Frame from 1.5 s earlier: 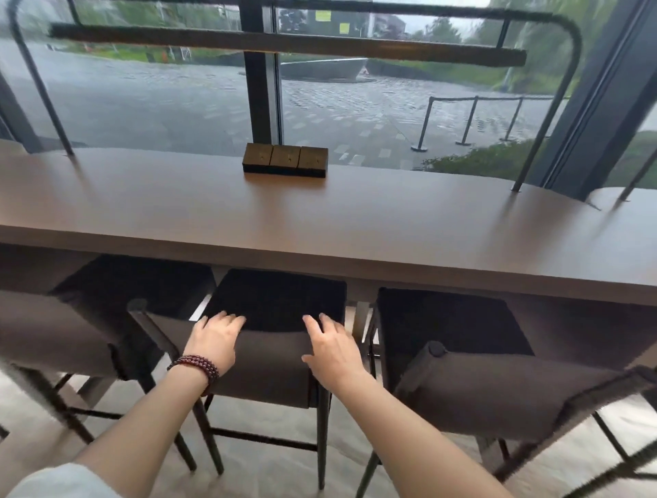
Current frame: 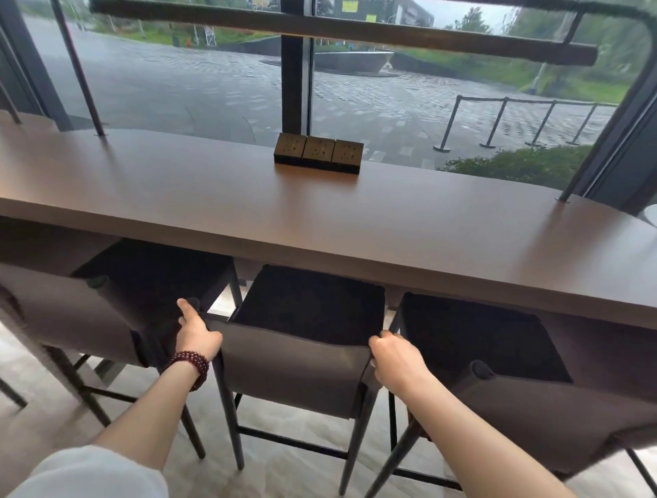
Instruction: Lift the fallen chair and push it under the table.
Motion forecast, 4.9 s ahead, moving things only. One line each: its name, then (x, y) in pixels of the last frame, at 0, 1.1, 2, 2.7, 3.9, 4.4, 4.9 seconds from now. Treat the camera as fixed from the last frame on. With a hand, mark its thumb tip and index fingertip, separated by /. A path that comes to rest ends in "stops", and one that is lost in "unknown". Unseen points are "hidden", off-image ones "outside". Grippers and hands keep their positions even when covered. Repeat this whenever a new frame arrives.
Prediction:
dark high-backed bar chair: (103, 313) (103, 313) (103, 313) (102, 314) (131, 321) (136, 309) (136, 309)
left hand: (210, 336)/(178, 298) (232, 341)/(223, 299) outside outside outside outside outside
right hand: (383, 356)/(377, 350) (283, 344)/(283, 307) (1, 329)/(22, 285) (79, 294)/(87, 274) (81, 290)/(84, 290) outside outside

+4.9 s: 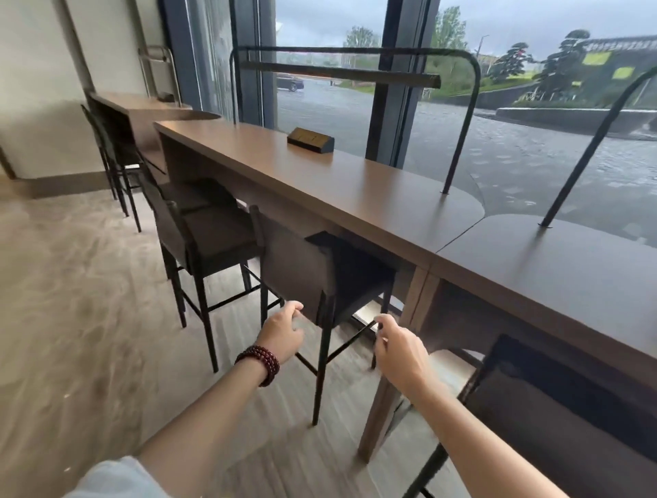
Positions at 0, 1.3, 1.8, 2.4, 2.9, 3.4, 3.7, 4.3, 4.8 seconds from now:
dark high-backed bar chair: (200, 238) (200, 238) (200, 238) (200, 238) (200, 238) (200, 238) (195, 242) (199, 245) (215, 244)
left hand: (295, 327)/(302, 305) (260, 223)/(271, 213) (261, 233)/(278, 216) (260, 236)/(280, 220) (216, 207)/(229, 194) (130, 192)/(144, 180) (130, 188)/(144, 177) (139, 184)/(155, 182) (141, 196)/(151, 191)
right hand: (385, 333)/(378, 314) (315, 253)/(317, 252) (319, 258)/(311, 255) (319, 262)/(321, 261) (234, 216)/(241, 205) (143, 196)/(156, 183) (166, 209)/(169, 204) (172, 213)/(175, 213) (203, 210)/(206, 212)

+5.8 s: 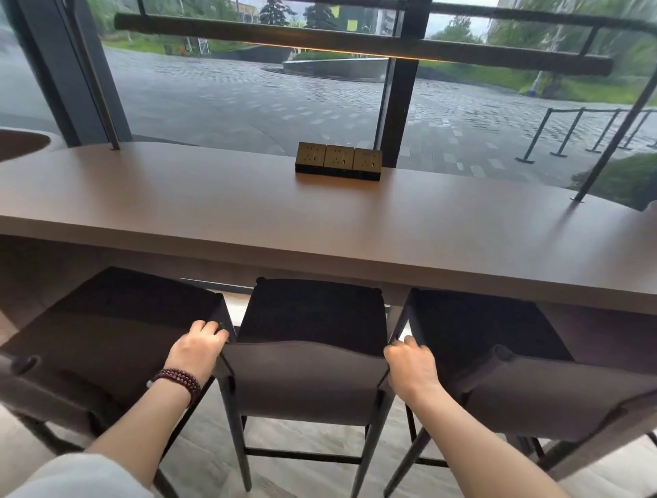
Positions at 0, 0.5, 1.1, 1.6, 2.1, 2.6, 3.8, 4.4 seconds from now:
dark high-backed bar chair: (77, 365) (77, 365) (77, 365) (77, 365) (65, 377) (80, 369) (138, 352) (134, 347)
left hand: (195, 380)/(211, 358) (203, 368)/(222, 344) (220, 339)/(231, 329) (204, 333)/(217, 307) outside outside outside outside
right hand: (403, 362)/(389, 354) (408, 353)/(397, 342) (409, 357)/(398, 333) (313, 362)/(307, 336) (24, 391)/(16, 408) (16, 355)/(16, 359) (131, 314)/(150, 316) (117, 305)/(135, 311)

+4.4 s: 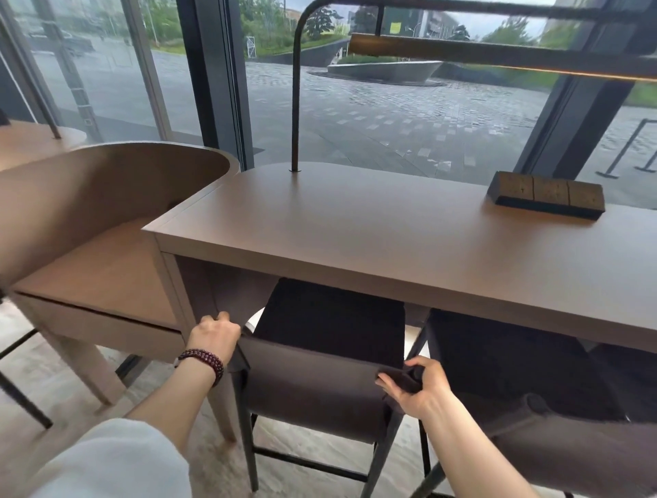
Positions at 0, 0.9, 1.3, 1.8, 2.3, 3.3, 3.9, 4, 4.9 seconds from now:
dark high-backed bar chair: (316, 382) (315, 379) (306, 369) (306, 369) (306, 369) hidden hidden hidden hidden
left hand: (220, 329)/(227, 327) (250, 361)/(246, 342) (204, 401)/(199, 369) outside outside outside outside outside outside
right hand: (396, 366)/(394, 367) (416, 352)/(391, 367) (326, 353)/(307, 372) outside outside outside outside outside outside

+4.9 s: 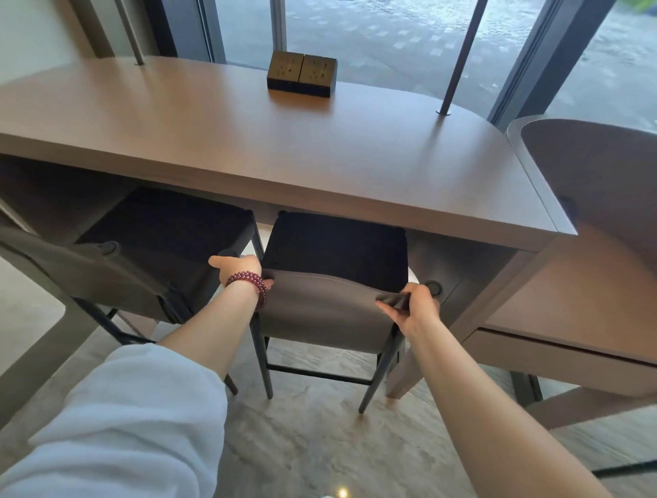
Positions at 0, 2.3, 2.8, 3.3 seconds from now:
dark high-backed bar chair: (326, 303) (204, 268) stops
dark high-backed bar chair: (108, 272) (104, 264) (130, 260) (126, 251)
left hand: (249, 256)/(224, 262) outside unknown
right hand: (398, 295)/(405, 289) (129, 233)/(134, 241) (160, 221)/(168, 229) (162, 217)/(174, 229)

